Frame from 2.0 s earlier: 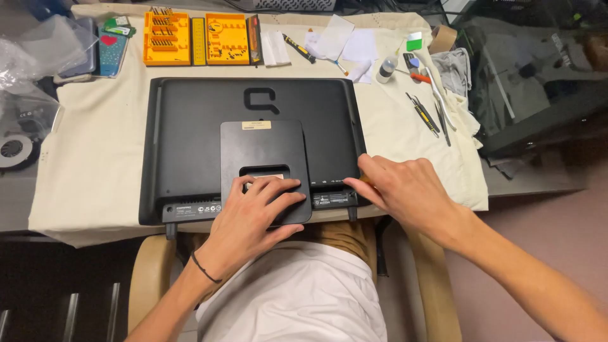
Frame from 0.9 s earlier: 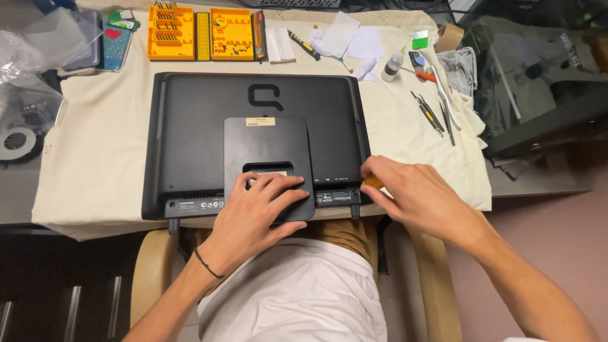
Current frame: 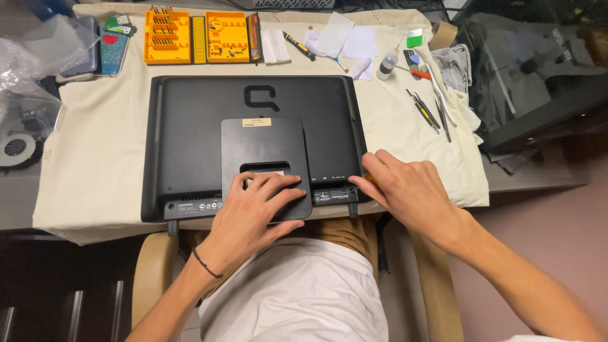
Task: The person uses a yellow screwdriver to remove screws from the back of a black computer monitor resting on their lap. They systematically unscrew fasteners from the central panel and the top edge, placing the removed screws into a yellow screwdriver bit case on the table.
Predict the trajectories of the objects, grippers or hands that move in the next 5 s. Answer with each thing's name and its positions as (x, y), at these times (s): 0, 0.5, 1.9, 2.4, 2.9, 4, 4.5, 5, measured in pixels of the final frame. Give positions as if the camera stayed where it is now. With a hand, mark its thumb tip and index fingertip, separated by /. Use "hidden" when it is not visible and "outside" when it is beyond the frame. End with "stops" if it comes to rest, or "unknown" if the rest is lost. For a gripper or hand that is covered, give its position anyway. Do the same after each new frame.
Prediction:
yellow-handled screwdriver: (369, 178) (372, 177) (365, 182) (369, 179) (369, 177) (300, 53) (284, 40) (283, 45)
left hand: (299, 221)/(303, 195) (298, 222)/(301, 198) (295, 222)/(302, 197) (295, 222)/(302, 197) (299, 223)/(301, 197) (230, 109)/(230, 99) (220, 96)/(224, 96) (217, 95)/(223, 96)
right hand: (357, 179)/(373, 178) (362, 182)/(375, 177) (366, 193)/(368, 183) (361, 188)/(370, 180) (359, 184)/(372, 175) (299, 56)/(300, 50) (283, 41)/(285, 38) (283, 47)/(285, 43)

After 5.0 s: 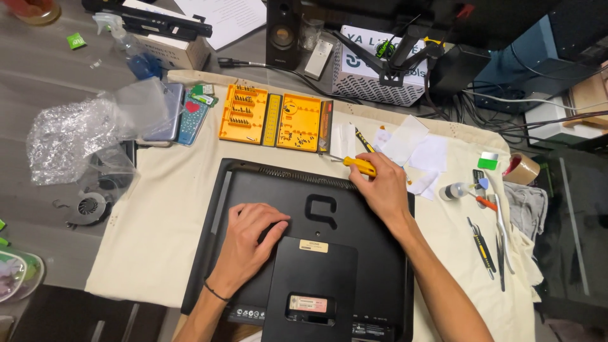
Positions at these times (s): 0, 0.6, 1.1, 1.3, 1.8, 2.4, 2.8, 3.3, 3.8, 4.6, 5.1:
yellow-handled screwdriver: (354, 163) (367, 205) (362, 233) (364, 237) (367, 247) (370, 250) (367, 252) (376, 247) (354, 233) (322, 230) (315, 235)
small black screw: hidden (307, 189) (299, 221) (300, 224) (301, 233) (303, 236) (298, 235) (314, 229) (312, 233) (303, 231) hidden
left hand: (283, 224)/(287, 222) (286, 223)/(287, 198) (297, 226)/(300, 221) (296, 228)/(301, 223) (295, 235)/(299, 234) (294, 239)/(300, 237) (293, 233)/(298, 233) (277, 220)/(278, 215) (275, 229)/(271, 238) (270, 226)/(267, 237) (269, 223)/(265, 234)
right hand: (355, 167)/(357, 160) (372, 206)/(370, 194) (369, 239)/(365, 227) (370, 243)/(366, 231) (374, 252)/(371, 241) (376, 257)/(374, 244) (372, 259)/(370, 246) (379, 257)/(398, 245) (353, 239)/(366, 223) (313, 234)/(314, 222) (314, 243)/(308, 233)

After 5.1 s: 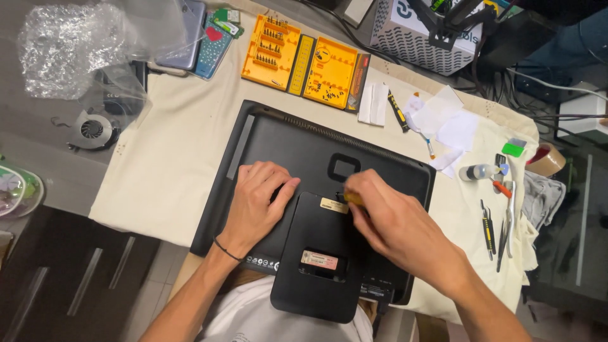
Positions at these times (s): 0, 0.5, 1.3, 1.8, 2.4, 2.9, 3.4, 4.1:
yellow-handled screwdriver: (352, 198) (352, 196) (417, 217) (428, 228) (463, 239) (431, 298) (366, 272) (346, 274)
small black screw: hidden hidden (336, 205) (343, 211) (379, 213) (367, 281) hidden hidden
left hand: (298, 179)/(291, 190) (298, 182)/(291, 193) (325, 210)/(322, 208) (338, 210)/(338, 210) (367, 227)/(367, 184) (322, 295)/(322, 251) (283, 294)/(292, 271) (275, 317)/(285, 293)
right hand: (350, 206)/(344, 194) (348, 203)/(345, 187) (416, 224)/(452, 214) (429, 234)/(463, 226) (463, 244)/(506, 243) (420, 308)/(463, 295) (357, 272)/(375, 255) (331, 269)/(349, 258)

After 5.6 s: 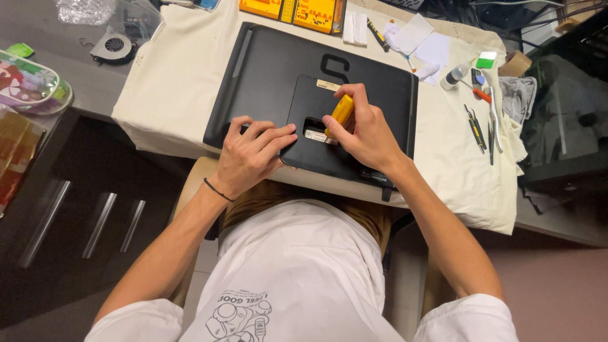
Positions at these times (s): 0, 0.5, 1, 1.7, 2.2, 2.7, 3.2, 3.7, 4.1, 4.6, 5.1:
yellow-handled screwdriver: (340, 116) (340, 115) (339, 115) (333, 121) (332, 119) (329, 120) (332, 116) (325, 118) (334, 117) (333, 119) (326, 120)
left hand: (290, 148)/(293, 137) (290, 147)/(293, 137) (291, 148)/(292, 137) (295, 156)/(292, 139) (296, 160)/(292, 137) (295, 157)/(292, 137) (295, 157)/(292, 138) (293, 155)/(292, 137) (295, 158)/(292, 138) (292, 155)/(290, 137) (290, 148)/(295, 136)
right hand: (325, 123)/(335, 100) (323, 125)/(333, 102) (325, 126)/(336, 104) (331, 124)/(322, 93) (322, 118)/(324, 93) (325, 122)/(316, 88) (322, 116)/(328, 85) (328, 119)/(329, 101) (325, 118)/(343, 104) (325, 119)/(345, 106) (320, 124)/(334, 107)

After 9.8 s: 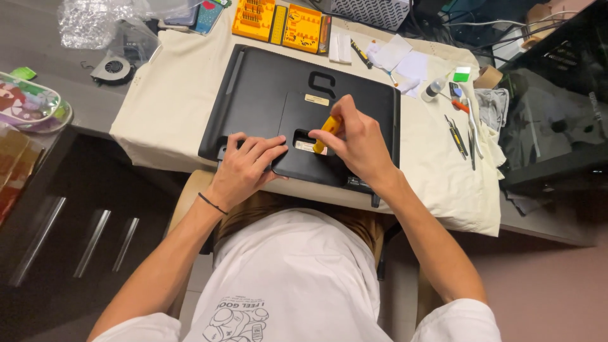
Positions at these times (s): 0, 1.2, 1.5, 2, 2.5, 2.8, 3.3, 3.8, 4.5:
left hand: (286, 167)/(286, 147) (286, 168)/(284, 147) (283, 161)/(286, 145) (277, 156)/(289, 144) stops
right hand: (313, 133)/(334, 119) (303, 133)/(310, 109) (307, 136)/(311, 115) (310, 137)/(317, 124) (308, 137)/(320, 124) (310, 135)/(312, 118) (307, 138)/(320, 124) (305, 138)/(315, 122) (303, 137)/(313, 124)

